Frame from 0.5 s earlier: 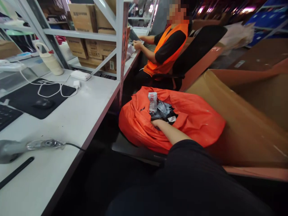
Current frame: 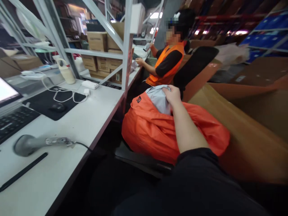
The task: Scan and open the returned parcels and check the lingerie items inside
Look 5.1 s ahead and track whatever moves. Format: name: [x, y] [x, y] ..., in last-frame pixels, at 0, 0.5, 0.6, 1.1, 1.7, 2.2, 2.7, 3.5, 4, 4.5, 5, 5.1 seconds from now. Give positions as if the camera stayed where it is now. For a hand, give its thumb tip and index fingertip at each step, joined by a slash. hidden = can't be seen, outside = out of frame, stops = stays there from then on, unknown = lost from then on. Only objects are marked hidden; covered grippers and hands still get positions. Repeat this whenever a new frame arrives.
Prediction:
grey mailer with red print and shipping label: [158, 99] hidden hidden outside outside outside outside outside outside outside outside outside
grey handheld barcode scanner: [40, 144] [40, 144] [40, 144] [40, 144] [40, 144] [35, 152] outside [35, 165] stops
right hand: [159, 88]/[156, 88] outside outside [33, 120]/[20, 121] [5, 123]/outside [16, 167]/[15, 153] outside [27, 127]/[19, 126] [17, 126]/[12, 124] [19, 124]/[10, 123] [7, 132]/outside [8, 145]/outside

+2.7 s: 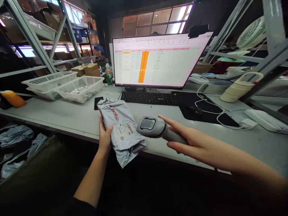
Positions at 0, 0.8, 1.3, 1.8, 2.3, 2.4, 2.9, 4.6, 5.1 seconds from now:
grey mailer with red print and shipping label: [122, 130] [118, 131] [120, 131] [120, 133] [121, 133] [121, 133] [120, 132] [140, 132] [139, 139]
grey handheld barcode scanner: [164, 132] [182, 125] stops
black utility knife: [161, 126] [161, 126] [161, 126] [161, 126] [161, 126] [161, 126] [168, 115] hidden [170, 127]
left hand: [113, 124]/[103, 114] [109, 124]/[101, 115] [109, 124]/[100, 116] [110, 125]/[101, 117] [110, 124]/[101, 116] [109, 124]/[101, 117] [109, 122]/[105, 114] [136, 122]/[135, 110] [137, 116]/[137, 116]
right hand: [166, 143]/[156, 116] [171, 108]/[167, 104] [167, 103]/[165, 100] [170, 103]/[167, 99] [166, 103]/[163, 100] [163, 110]/[159, 107] [169, 124]/[166, 124] unknown

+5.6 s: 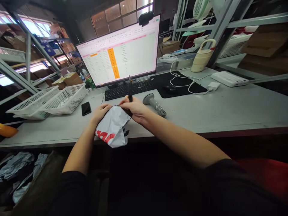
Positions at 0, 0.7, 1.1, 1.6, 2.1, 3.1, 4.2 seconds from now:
grey mailer with red print and shipping label: [112, 126] [93, 122] [101, 125] [100, 125] [108, 122] [115, 123] [113, 127]
black utility knife: [130, 91] [118, 100] [127, 114] [122, 122] [123, 111] [124, 103] [117, 116]
left hand: [112, 104]/[111, 109] [112, 124]/[107, 126] [89, 127]/[89, 131] [94, 131]/[94, 137] [103, 141]/[111, 133] [96, 130]/[99, 125] [85, 112]/[88, 117]
right hand: [121, 107]/[128, 102] [106, 113]/[114, 107] [116, 122]/[125, 121] [115, 128]/[119, 129] [112, 119]/[119, 119] [118, 110]/[119, 105] [119, 119]/[118, 115]

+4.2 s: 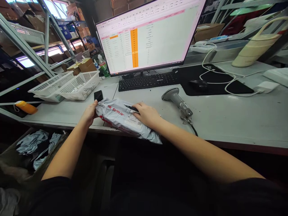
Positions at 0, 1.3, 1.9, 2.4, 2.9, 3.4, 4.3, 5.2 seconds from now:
grey mailer with red print and shipping label: [126, 120] [132, 123] [133, 124] [133, 124] [131, 144] [136, 145] [146, 149] [140, 161]
black utility knife: [133, 109] [131, 111] [134, 105] [130, 101] [142, 89] [151, 106] stops
green bra box: hidden hidden hidden hidden hidden hidden [137, 127] [139, 145]
left hand: [100, 100]/[101, 105] [113, 110]/[115, 111] [112, 111]/[111, 114] [112, 106]/[111, 113] [106, 111]/[100, 119] [114, 108]/[109, 117] [126, 121]/[125, 115] [141, 157]/[124, 154]
right hand: [134, 113]/[132, 108] [133, 113]/[132, 109] [130, 109]/[125, 110] [123, 106]/[122, 109] [145, 91]/[145, 91] [113, 127]/[116, 120] [139, 135]/[147, 137] [137, 164]/[151, 163]

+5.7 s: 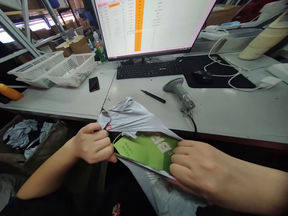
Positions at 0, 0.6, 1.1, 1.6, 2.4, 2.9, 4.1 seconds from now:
grey mailer with red print and shipping label: [142, 135] [151, 136] [150, 135] [138, 131] [143, 132] [143, 124] [68, 98]
green bra box: [144, 151] [137, 110] [138, 106] [142, 105] [138, 113] [151, 90] [141, 102]
left hand: [117, 156]/[105, 146] [131, 108]/[131, 106] [136, 102]/[137, 103] [138, 95]/[134, 98] [134, 103]/[128, 109] [124, 100]/[123, 101] [67, 103]/[36, 102]
right hand: [162, 168]/[182, 177] [138, 115]/[145, 117] [145, 103]/[145, 99] [145, 95]/[143, 97] [143, 105]/[135, 104] [164, 82]/[164, 77] [155, 100]/[153, 91]

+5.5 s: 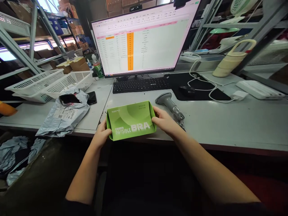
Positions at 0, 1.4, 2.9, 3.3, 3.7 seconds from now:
grey mailer with red print and shipping label: [65, 114] [65, 114] [87, 115] [95, 112] [123, 90]
green bra box: [131, 121] [133, 122] [129, 126] [128, 123] [125, 121]
left hand: [112, 131]/[114, 115] [120, 124]/[112, 107] [97, 127]/[94, 115] [118, 141]/[116, 125] [117, 114]/[115, 102]
right hand: [152, 120]/[142, 109] [144, 120]/[147, 123] [145, 116]/[140, 114] [144, 122]/[145, 127] [140, 123]/[143, 127]

